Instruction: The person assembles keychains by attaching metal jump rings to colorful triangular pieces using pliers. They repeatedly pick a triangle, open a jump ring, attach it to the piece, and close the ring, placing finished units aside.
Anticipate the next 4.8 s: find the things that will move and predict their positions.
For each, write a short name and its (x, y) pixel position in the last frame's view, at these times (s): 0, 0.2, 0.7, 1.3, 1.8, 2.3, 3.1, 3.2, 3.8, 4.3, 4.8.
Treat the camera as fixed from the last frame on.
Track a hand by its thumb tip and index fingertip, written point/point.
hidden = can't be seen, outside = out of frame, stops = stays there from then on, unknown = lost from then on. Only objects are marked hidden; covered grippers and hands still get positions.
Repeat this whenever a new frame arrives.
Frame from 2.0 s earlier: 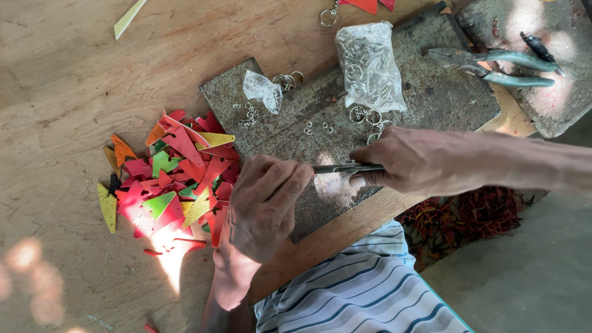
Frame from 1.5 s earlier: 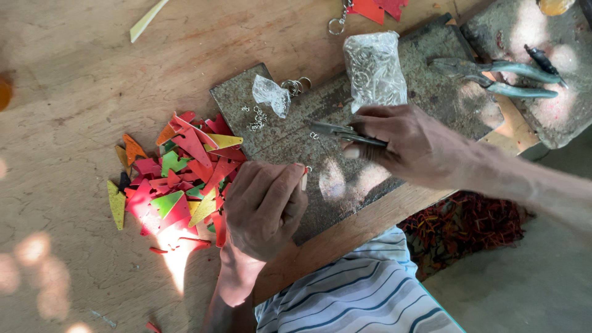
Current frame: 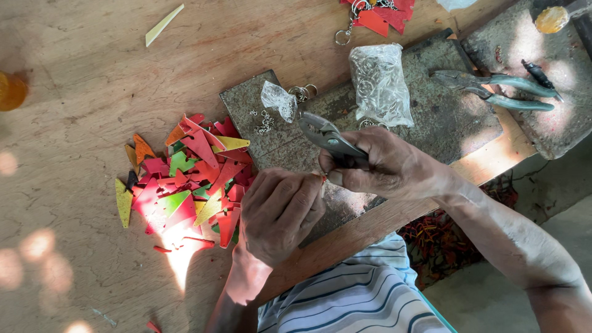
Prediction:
dark metal pliers: (331, 140) (338, 136) (338, 166) (326, 176) (326, 171) (360, 144) (353, 181) (347, 190) (357, 194) (353, 198) (361, 140)
red triangular keychain piece: (321, 178) (318, 181) (312, 185) (301, 203) (298, 204) (290, 194) (322, 189) (317, 197) (324, 220) (332, 191) (295, 191)
left hand: (319, 184)/(318, 174) (316, 182)/(312, 176) (309, 185)/(306, 178) (311, 188)/(304, 179) (309, 184)/(301, 177) (313, 187)/(314, 170) (319, 189)/(331, 172) (318, 180)/(335, 178) (331, 202)/(335, 199) (333, 193)/(342, 180) (315, 176)/(321, 160)
right hand: (334, 181)/(336, 174) (328, 178)/(329, 170) (335, 161)/(324, 137) (308, 165)/(316, 149) (306, 162)/(316, 150) (335, 182)/(334, 164) (338, 198)/(333, 169) (340, 205)/(330, 174) (359, 205)/(340, 190) (355, 204)/(342, 187) (359, 170)/(352, 161)

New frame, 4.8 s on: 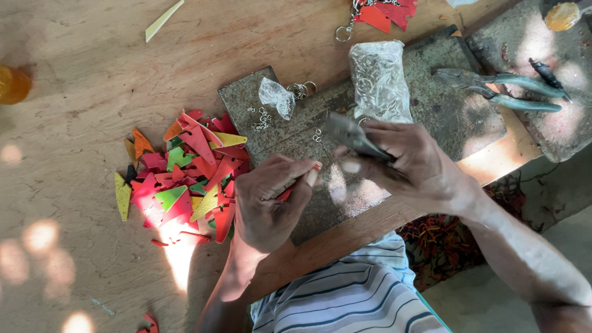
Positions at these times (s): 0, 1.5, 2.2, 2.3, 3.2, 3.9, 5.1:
dark metal pliers: (356, 140) (337, 175) (337, 174) (337, 175) (331, 173) (343, 161) (341, 169)
red triangular keychain piece: (289, 191) (291, 185) (291, 184) (292, 181) (301, 162) (285, 200) (296, 206)
left hand: (310, 176)/(315, 160) (304, 171)/(301, 156) (303, 169)/(302, 159) (303, 170)/(300, 162) (301, 167)/(299, 157) (307, 178)/(309, 169) (317, 184)/(314, 171)
right hand: (354, 171)/(348, 161) (340, 196)/(346, 194) (338, 190)/(339, 183) (339, 192)/(338, 170) (340, 181)/(341, 186) (350, 170)/(340, 132) (335, 159)/(341, 153)

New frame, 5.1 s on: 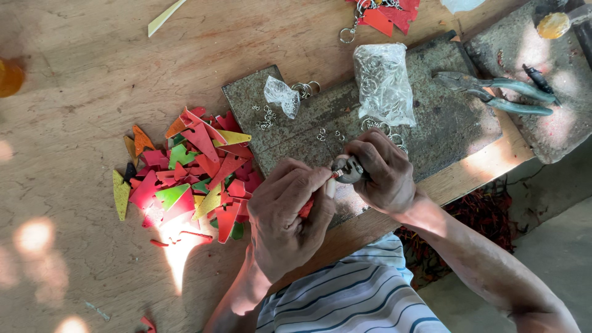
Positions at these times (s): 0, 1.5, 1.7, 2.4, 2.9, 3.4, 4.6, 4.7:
dark metal pliers: (348, 168) (370, 140) (361, 149) hidden hidden (338, 178) stops
red triangular keychain piece: (308, 204) (320, 166) (318, 166) (323, 180) (326, 182) (378, 28) (372, 15) (372, 15)
yellow triangular piece: (232, 138) (232, 138) (232, 138) (232, 138) (232, 138) (232, 138) (268, 136) (293, 139)
left hand: (329, 182)/(328, 169) (317, 170)/(317, 157) (317, 171)/(315, 155) (323, 187)/(319, 172) (312, 178)/(305, 166) (314, 166)/(316, 144) (267, 143)/(262, 130) (290, 148)/(287, 134)
right hand: (342, 158)/(348, 152) (350, 160)/(350, 170) (355, 166)/(354, 169) (334, 189)/(335, 172) (334, 183)/(333, 175) (394, 6)/outside (344, 132)/(337, 116) (342, 131)/(335, 116)

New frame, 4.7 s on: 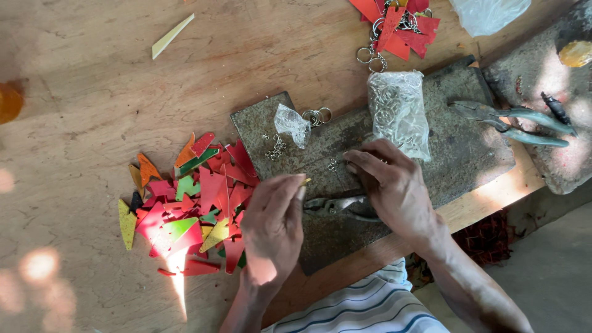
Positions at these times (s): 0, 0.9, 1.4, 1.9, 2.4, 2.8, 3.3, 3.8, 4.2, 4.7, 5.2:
yellow triangular piece: (304, 181) (299, 198) (300, 206) (305, 209) (308, 213) (308, 222) (319, 236) (328, 240) (334, 238) (329, 236) (327, 237)
metal key ring with chain: (384, 160) (384, 160) (384, 160) (384, 160) (384, 160) (384, 160) (384, 160) (384, 160) (390, 167) (380, 187) (356, 200)
small metal jump ring: (348, 163) (325, 181) (322, 191) (328, 198) (327, 201) (331, 204) (346, 213) (353, 222) (343, 212) (339, 207) (338, 205)
left hand: (301, 187)/(298, 174) (313, 194)/(310, 179) (320, 200)/(313, 193) (325, 207)/(322, 199) (331, 212)/(328, 201) (330, 213)/(328, 211) (348, 224)/(346, 217) (355, 235)/(353, 230) (341, 225)/(345, 222) (334, 218)/(338, 214) (331, 217)/(336, 213)
right hand: (355, 167)/(349, 153) (331, 183)/(333, 166) (328, 196)/(325, 185) (333, 204)/(336, 195) (332, 207)/(337, 200) (346, 213)/(343, 208) (361, 227)/(357, 213) (389, 194)/(387, 184) (395, 171)/(391, 163) (390, 185)/(391, 182) (369, 201)/(369, 193)

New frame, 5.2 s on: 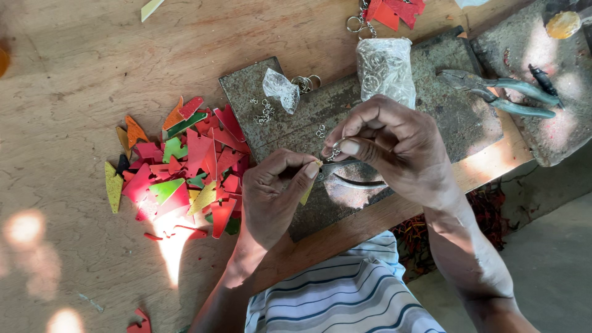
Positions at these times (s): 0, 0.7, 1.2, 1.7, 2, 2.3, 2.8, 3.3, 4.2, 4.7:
dark metal pliers: (344, 174) (344, 174) (344, 174) (344, 174) (344, 174) (344, 174) (344, 174) (349, 176) (368, 122) (353, 113)
yellow triangular piece: (308, 189) (306, 189) (308, 188) (309, 202) (319, 204) (321, 205) (320, 202) (312, 198) hidden hidden
metal key ring with chain: (336, 150) (329, 149) (319, 160) (309, 161) (326, 173) (326, 177) (327, 182) hidden hidden hidden
small metal jump ring: (321, 163) (319, 162) (316, 163) (315, 168) (328, 174) (336, 177) (334, 172) (321, 167) (314, 161) (318, 161)
left hand: (312, 168)/(317, 166) (312, 169)/(315, 167) (311, 170)/(316, 167) (313, 176)/(316, 151) (324, 182)/(331, 176) (327, 182)/(334, 178) (325, 179)/(333, 174) (316, 175)/(322, 167) (312, 171)/(312, 157) (316, 176)/(313, 156)
right hand: (347, 145)/(346, 136) (339, 145)/(340, 136) (322, 164)/(320, 153) (319, 170)/(322, 157) (331, 176)/(336, 164) (365, 174)/(364, 158) (400, 161)/(399, 152) (348, 196)/(333, 158) (339, 170)/(355, 152) (322, 164)/(338, 146)

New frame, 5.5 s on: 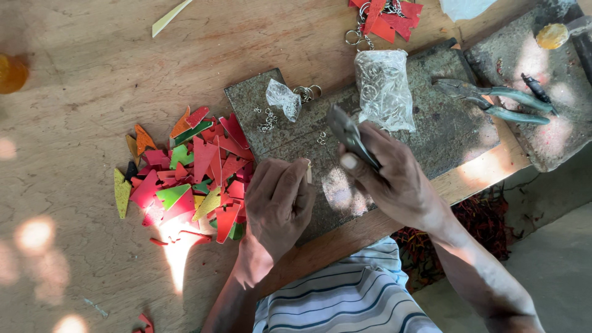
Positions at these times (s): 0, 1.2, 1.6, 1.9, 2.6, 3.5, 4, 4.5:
dark metal pliers: (352, 138) (336, 173) (333, 174) (330, 175) (330, 175) (330, 169) (334, 166) (346, 164)
yellow triangular piece: hidden (306, 167) (301, 175) (297, 182) (289, 196) (292, 198) (289, 193) (286, 196)
left hand: (306, 178)/(305, 158) (299, 176)/(301, 160) (297, 177)/(300, 163) (298, 179)/(300, 165) (301, 177)/(303, 165) (303, 182)/(303, 170) (304, 179)/(305, 173) (310, 172)/(312, 164)
right hand: (342, 164)/(342, 157) (341, 192)/(335, 167) (342, 193)/(336, 166) (341, 192)/(337, 170) (353, 178)/(345, 170) (358, 178)/(349, 157) (366, 171)/(357, 149) (373, 168)/(361, 143)

